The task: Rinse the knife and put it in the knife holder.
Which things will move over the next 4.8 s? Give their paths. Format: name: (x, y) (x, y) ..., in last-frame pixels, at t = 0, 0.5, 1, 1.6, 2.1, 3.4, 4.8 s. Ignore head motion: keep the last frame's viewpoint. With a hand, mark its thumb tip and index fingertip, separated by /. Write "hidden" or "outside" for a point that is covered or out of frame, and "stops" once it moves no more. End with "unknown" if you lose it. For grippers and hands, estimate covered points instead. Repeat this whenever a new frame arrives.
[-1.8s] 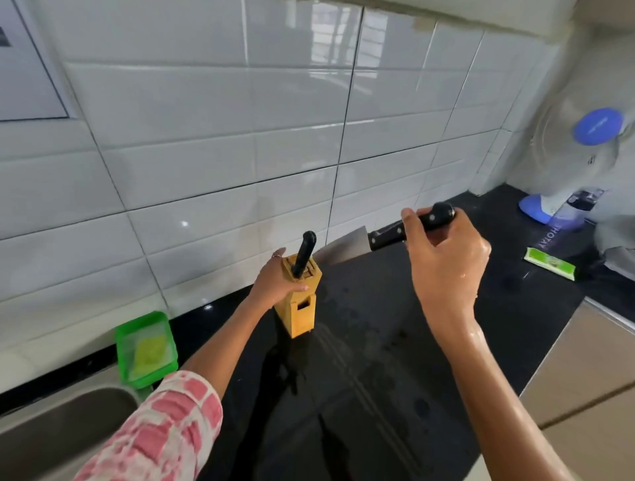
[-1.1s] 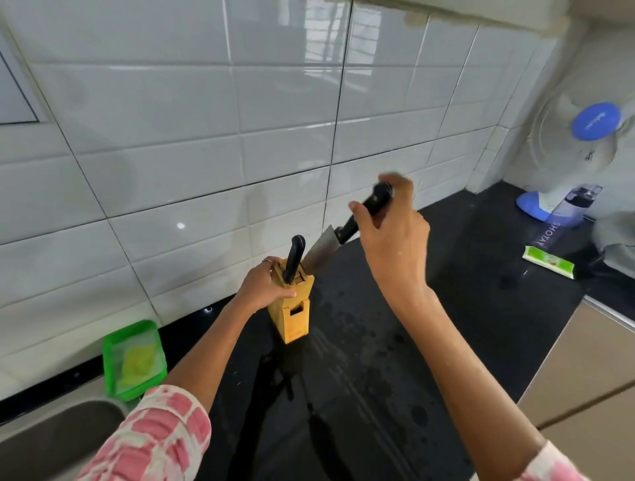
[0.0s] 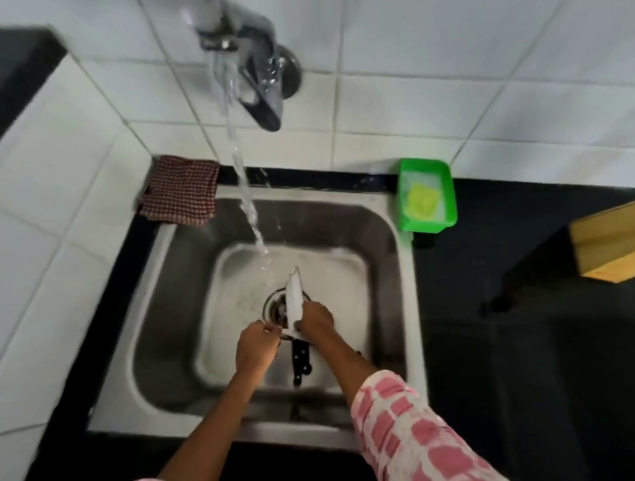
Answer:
black-handled utility knife: hidden (308, 346) (284, 337) (256, 327) (259, 312) (268, 266) (283, 263)
orange-handled peeler: hidden (276, 299) (244, 331) (244, 347) stops
left hand: (275, 326)/(278, 333) (289, 306)/(289, 315) (254, 327)/(248, 332) (258, 283)/(276, 308) (258, 261)/(284, 282) (268, 265)/(273, 284) (270, 224)/(286, 246)
right hand: (296, 323)/(305, 308) (300, 323)/(296, 322) (301, 343)/(299, 329) (262, 293)/(259, 289) (265, 262)/(263, 263) (261, 251)/(264, 248) (264, 264)/(252, 258)

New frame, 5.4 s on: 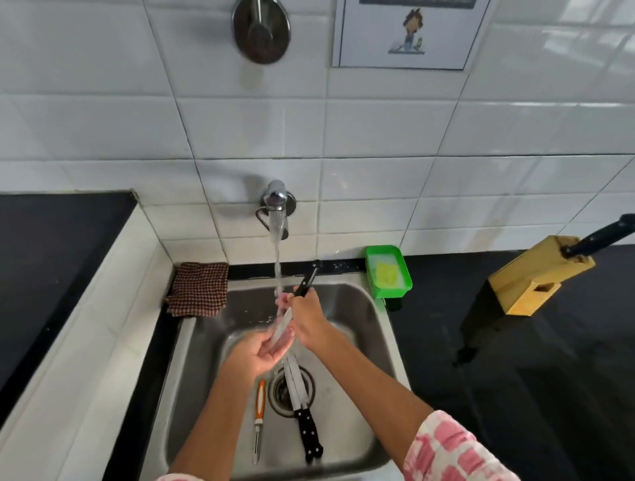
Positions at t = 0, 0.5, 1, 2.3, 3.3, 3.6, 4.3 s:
black-handled utility knife: (295, 303) (349, 292) outside (609, 247) hidden hidden hidden
long black-handled knife: (301, 409) (301, 409) (301, 409) (301, 409) (284, 380) (291, 360) (287, 365)
left hand: (274, 331)/(282, 330) (315, 327)/(314, 336) (562, 276)/(528, 225) (559, 275)/(531, 241) (287, 376)/(281, 379) (299, 353)/(296, 354) (283, 352)/(282, 344)
right hand: (289, 301)/(289, 292) (343, 302)/(345, 302) outside (589, 287)/(606, 278) (285, 381)/(279, 389) (297, 364)/(294, 373) (289, 374)/(278, 363)

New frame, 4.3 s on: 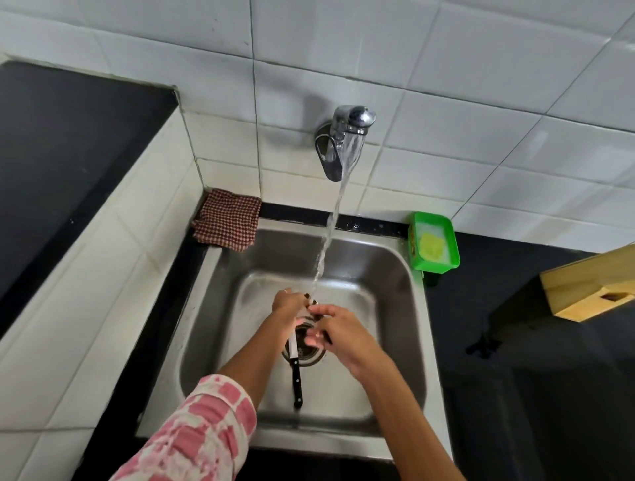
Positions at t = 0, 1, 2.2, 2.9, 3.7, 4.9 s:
long black-handled knife: (314, 317) (314, 286) (313, 272) (320, 276) (501, 297) (633, 297)
left hand: (307, 302)/(305, 295) (308, 284)/(320, 305) (305, 291)/(313, 296) (301, 324)/(306, 319) (403, 329)/(390, 324) (537, 267)/(531, 270)
right hand: (318, 327)/(307, 313) (321, 245)/(320, 242) (319, 237)/(329, 220) (322, 249)/(334, 242) (578, 286)/(607, 280) (561, 317)/(580, 307)

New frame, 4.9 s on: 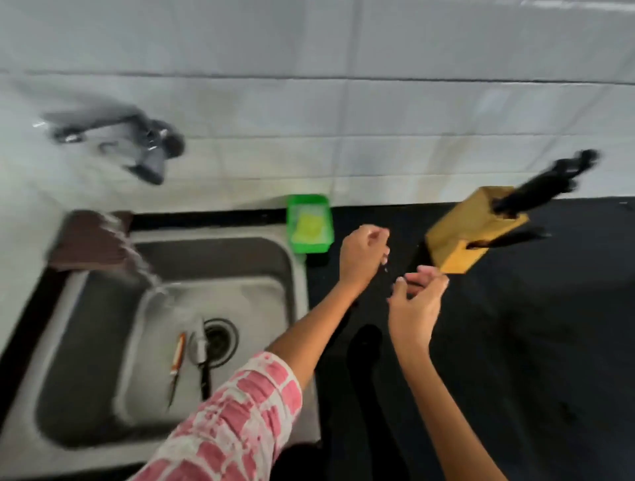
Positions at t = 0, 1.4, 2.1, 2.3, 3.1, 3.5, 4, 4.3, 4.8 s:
small black-handled knife: (202, 361) (194, 321) (188, 317) (177, 321) (175, 296) (194, 280) (178, 296) (178, 298) (179, 280)
left hand: (384, 233)/(384, 236) (164, 314)/(177, 333) (177, 323)/(176, 326) (163, 322)/(173, 336) (174, 294)/(175, 309) (173, 294)/(192, 299) (179, 288)/(179, 289) (183, 287)/(193, 295) (180, 290)/(185, 298)
right hand: (402, 279)/(418, 266) (192, 290)/(183, 297) (200, 271)/(202, 268) (179, 267)/(169, 268) (163, 272)/(166, 276) (175, 287)/(184, 275) (163, 310)/(153, 306) (140, 271)/(162, 284) (181, 238)/(178, 237)

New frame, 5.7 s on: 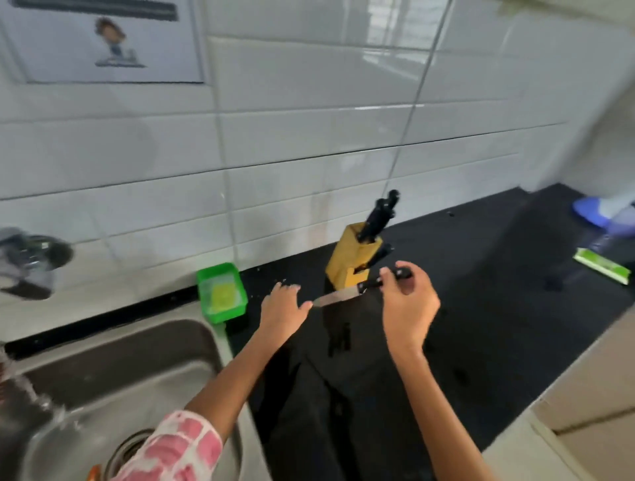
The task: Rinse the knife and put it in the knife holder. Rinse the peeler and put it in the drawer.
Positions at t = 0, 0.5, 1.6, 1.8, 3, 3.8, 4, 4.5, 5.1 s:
small black-handled knife: (361, 288) (411, 224) (376, 229) stops
orange-handled peeler: (94, 473) (94, 473) (94, 473) (94, 473) (41, 453) (8, 462) (6, 474) outside outside
left hand: (309, 299)/(296, 284) (371, 250)/(356, 227) (367, 252)/(351, 225) (334, 263)/(314, 245) (82, 440)/(88, 439) (59, 445)/(75, 449) (71, 448)/(62, 448) (59, 436)/(66, 460) (41, 417)/(97, 406)
right hand: (386, 268)/(394, 263) (439, 204)/(448, 194) (390, 221)/(392, 210) (347, 259)/(349, 237) (89, 434)/(83, 441) (70, 407)/(71, 434) (73, 396)/(66, 399) (65, 403)/(56, 402) (55, 398)/(45, 397)

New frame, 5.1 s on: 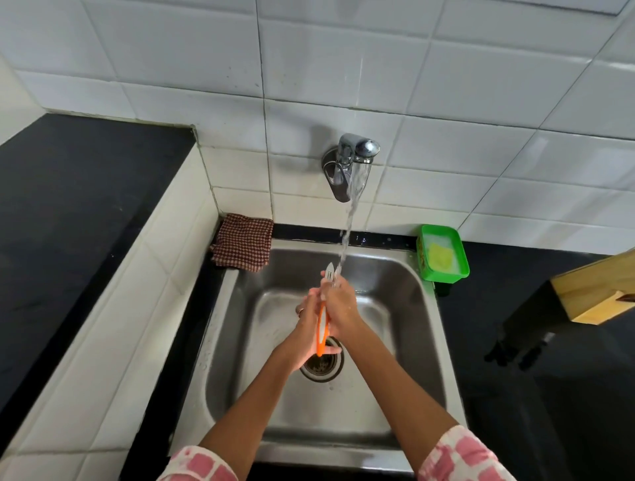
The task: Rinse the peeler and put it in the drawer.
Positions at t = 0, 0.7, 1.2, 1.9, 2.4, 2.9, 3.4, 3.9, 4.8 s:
orange-handled peeler: (324, 309) (333, 319) (334, 304) (353, 282) (542, 360) outside outside outside outside
left hand: (317, 291)/(344, 303) (327, 283)/(331, 289) (321, 291)/(325, 296) (326, 136)/(348, 146) (404, 289)/(397, 290) outside outside outside outside
right hand: (322, 282)/(317, 277) (318, 310)/(306, 306) (309, 260)/(323, 285) (336, 267)/(337, 266) (451, 302)/(450, 305) outside outside outside outside

